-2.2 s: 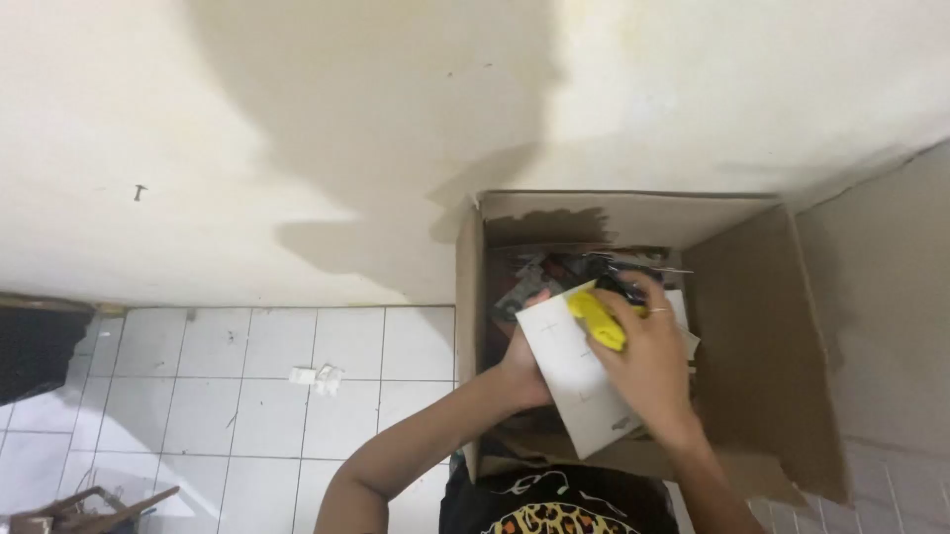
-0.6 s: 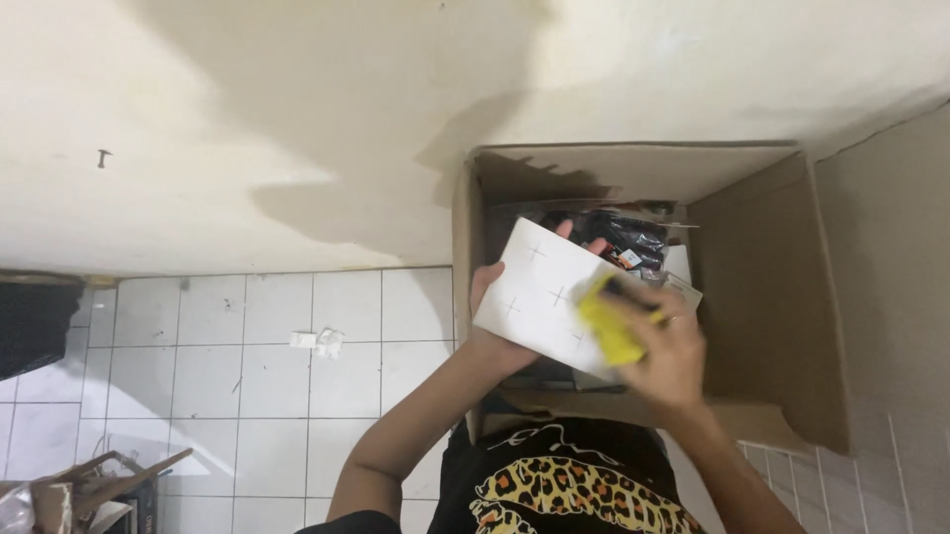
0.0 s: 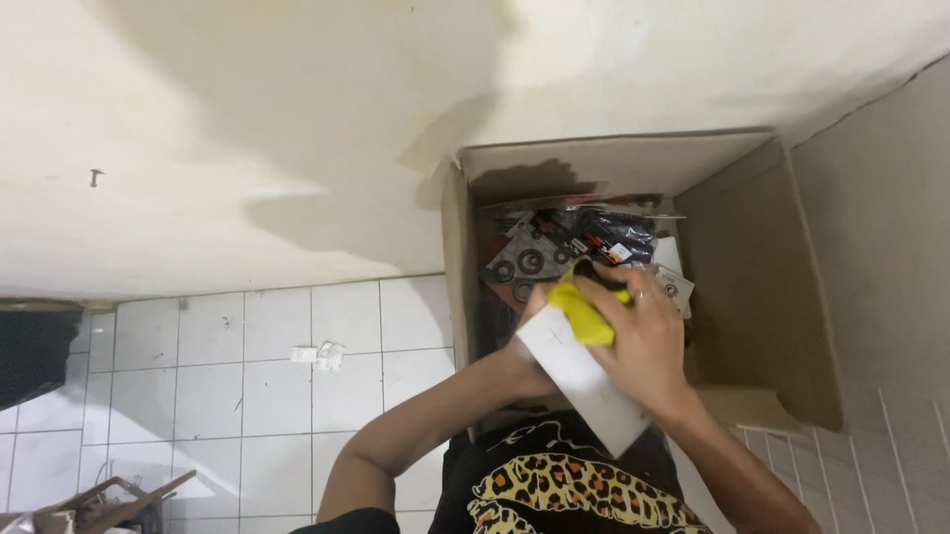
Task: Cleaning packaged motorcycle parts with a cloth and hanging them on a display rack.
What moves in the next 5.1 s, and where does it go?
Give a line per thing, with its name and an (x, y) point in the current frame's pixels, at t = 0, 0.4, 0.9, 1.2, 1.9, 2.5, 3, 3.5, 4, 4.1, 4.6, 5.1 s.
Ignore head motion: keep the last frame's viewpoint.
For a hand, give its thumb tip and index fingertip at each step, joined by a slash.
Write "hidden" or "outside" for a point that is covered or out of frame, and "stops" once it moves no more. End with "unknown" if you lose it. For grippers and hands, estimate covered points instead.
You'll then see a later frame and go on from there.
oil seal blister pack with white card back: (597, 371) (610, 314) (595, 312) (601, 292) (581, 284) (558, 281) (584, 298) (611, 327) (589, 318) (592, 313) (575, 284) (605, 289)
yellow cloth bunched with black tool: (585, 309) (543, 344) (563, 324) (518, 357) (535, 379) (576, 345) (542, 343) (549, 335) (639, 245) (601, 288) (561, 385) (533, 368)
left hand: (535, 292)/(601, 252) (550, 273)/(595, 261) (538, 263)/(585, 243) (531, 267)/(586, 275) (536, 264)/(577, 276) (537, 268)/(570, 279) (538, 271)/(566, 284) (546, 275)/(577, 300) (525, 272)/(596, 279) (522, 268)/(589, 277) (506, 281)/(568, 263) (534, 273)/(575, 285)
right hand: (585, 316)/(582, 289) (547, 347)/(537, 317) (554, 334)/(553, 304) (533, 342)/(519, 311) (533, 356)/(526, 339) (575, 336)/(575, 314) (554, 332)/(544, 300) (546, 332)/(540, 299) (610, 273)/(630, 233) (586, 303)/(611, 268) (558, 360)/(569, 343) (524, 366)/(525, 342)

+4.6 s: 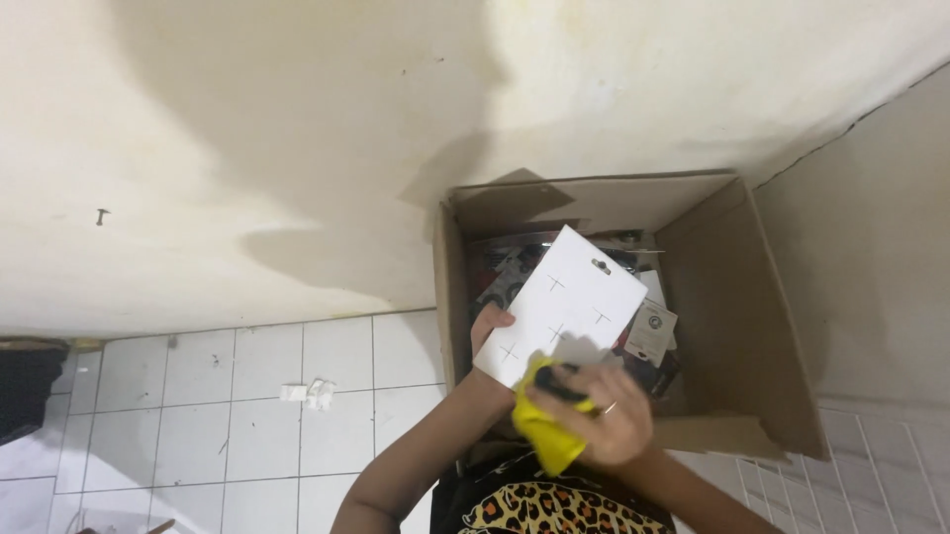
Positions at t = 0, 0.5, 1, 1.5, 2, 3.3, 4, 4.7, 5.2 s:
oil seal blister pack with white card back: (561, 316) (590, 321) (588, 326) (576, 328) (568, 326) (558, 295) (579, 304) (585, 330) (582, 344)
yellow cloth bunched with black tool: (549, 415) (522, 399) (569, 309) (604, 253) (583, 279) (577, 391) (531, 380) (583, 294) (607, 267)
left hand: (496, 313)/(555, 296) (523, 306)/(562, 317) (535, 288)/(578, 308) (522, 279)/(570, 296) (512, 277)/(557, 293) (500, 300)/(559, 279) (567, 350)/(552, 303) (532, 289)/(574, 303) (522, 284)/(582, 300)
right hand: (546, 391)/(557, 373) (514, 397)/(514, 372) (568, 318)/(574, 293) (576, 262)/(602, 230) (560, 317)/(568, 261) (576, 386)/(578, 362) (528, 385)/(525, 358) (579, 320)/(585, 295) (590, 286)/(600, 250)

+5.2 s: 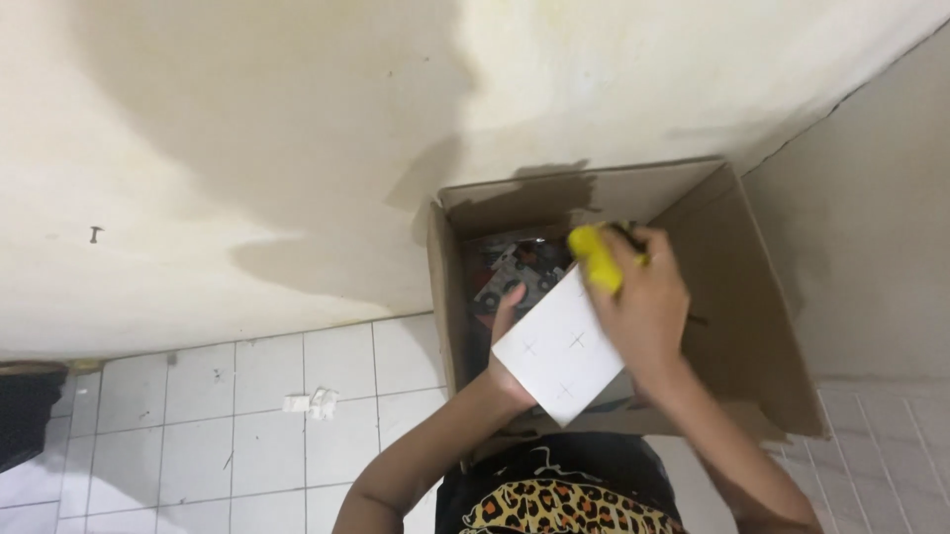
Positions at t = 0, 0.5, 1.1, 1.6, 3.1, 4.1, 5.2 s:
oil seal blister pack with white card back: (579, 335) (577, 325) (589, 358) (590, 357) (570, 328) (580, 319) (578, 323)
yellow cloth bunched with black tool: (598, 257) (564, 289) (632, 283) (593, 312) (563, 295) (526, 338) (562, 280)
left hand: (515, 279)/(575, 291) (526, 279)/(573, 293) (499, 286)/(560, 253) (544, 295)/(588, 280) (502, 270)/(554, 270) (534, 251)/(584, 271) (522, 269)/(570, 270)
right hand: (583, 277)/(591, 241) (556, 316)/(566, 267) (618, 294)/(626, 261) (567, 323)/(575, 305) (547, 307)/(558, 289) (531, 340)/(526, 310) (548, 289)/(552, 266)

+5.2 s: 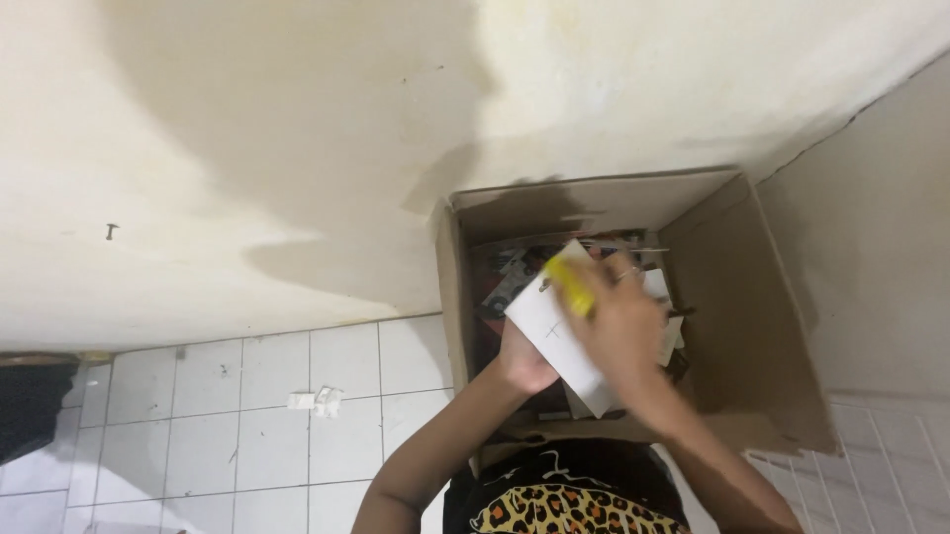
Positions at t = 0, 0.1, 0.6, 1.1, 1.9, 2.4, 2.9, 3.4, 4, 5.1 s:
oil seal blister pack with white card back: (585, 326) (578, 315) (589, 332) (572, 312) (567, 310) (564, 315) (554, 307) (552, 345) (552, 339) (539, 336)
yellow cloth bunched with black tool: (570, 283) (525, 327) (582, 264) (550, 347) (627, 311) (602, 314) (540, 349) (547, 348) (532, 312) (539, 281)
left hand: (530, 271)/(578, 274) (530, 270)/(579, 271) (530, 271)/(582, 264) (523, 266)/(581, 251) (507, 257)/(567, 247) (494, 271)/(574, 251) (482, 273)/(554, 249) (499, 272)/(558, 273) (509, 264)/(593, 265) (502, 260)/(575, 257)
right hand: (555, 291)/(560, 269) (526, 327)/(529, 304) (570, 287)/(576, 260) (551, 350)/(549, 322) (607, 325)/(616, 298) (587, 322)/(596, 297) (540, 352)/(539, 322) (536, 350)/(549, 322) (518, 334)/(521, 300) (536, 294)/(529, 265)

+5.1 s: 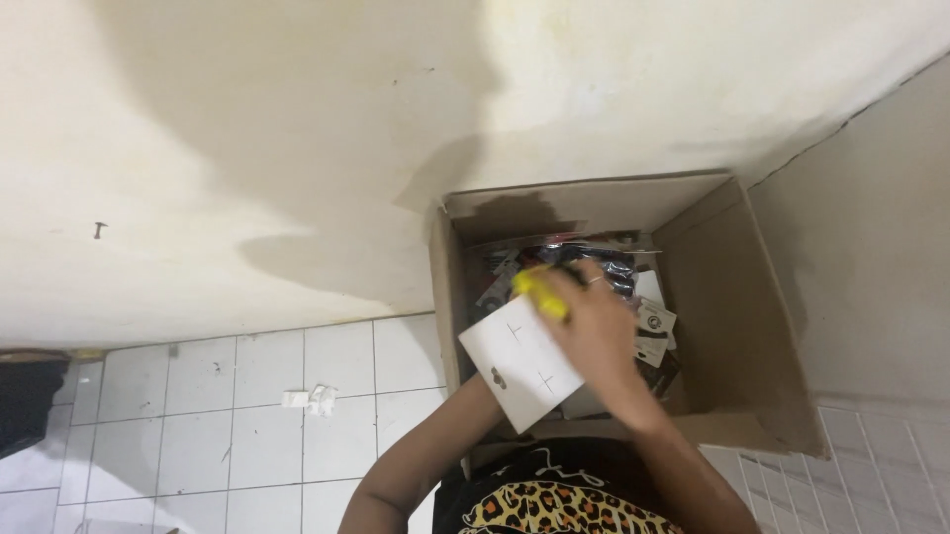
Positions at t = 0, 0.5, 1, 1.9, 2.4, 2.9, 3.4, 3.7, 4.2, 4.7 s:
oil seal blister pack with white card back: (540, 347) (551, 341) (539, 335) (562, 336) (637, 304) (607, 310) (615, 314) (613, 326) (616, 345) (608, 325)
yellow cloth bunched with black tool: (543, 292) (508, 354) (603, 314) (479, 395) (746, 343) (708, 315) (629, 317) (604, 334) (619, 370) (622, 353)
left hand: (506, 270)/(578, 269) (521, 275)/(599, 271) (511, 293)/(577, 261) (531, 357)/(552, 269) (559, 294)/(563, 262) (565, 314)/(601, 274) (566, 272)/(605, 291) (572, 275)/(607, 277) (569, 298)/(619, 292) (566, 299)/(609, 280)
right hand: (540, 305)/(533, 276) (509, 356)/(502, 326) (595, 315)/(602, 291) (486, 419)/(462, 367) (711, 350)/(730, 302) (694, 320)/(706, 293) (621, 320)/(626, 297) (613, 345)/(589, 316) (621, 387)/(606, 352) (614, 357)/(622, 321)

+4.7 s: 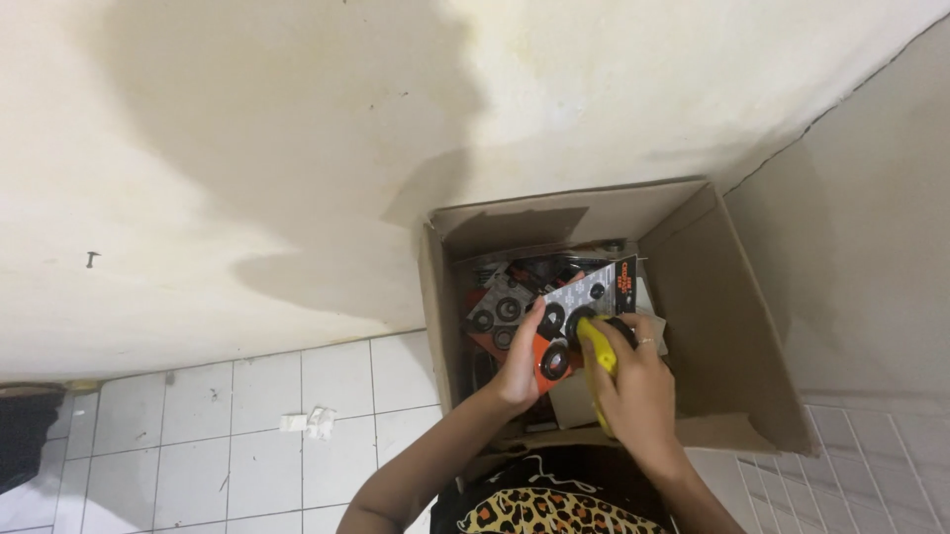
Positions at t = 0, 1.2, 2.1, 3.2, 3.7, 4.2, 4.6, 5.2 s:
oil seal blister pack with white card back: (585, 322) (552, 303) (573, 306) (632, 353) outside outside hidden hidden
yellow cloth bunched with black tool: (600, 349) (554, 359) (549, 291) hidden (842, 507) stops
left hand: (544, 299)/(585, 279) (509, 291)/(546, 266) (506, 281)/(556, 289) (528, 302)/(558, 304) unknown
right hand: (594, 353)/(599, 319) (559, 371)/(546, 338) (547, 296)/(544, 276) (794, 470)/(718, 342) outside outside unknown

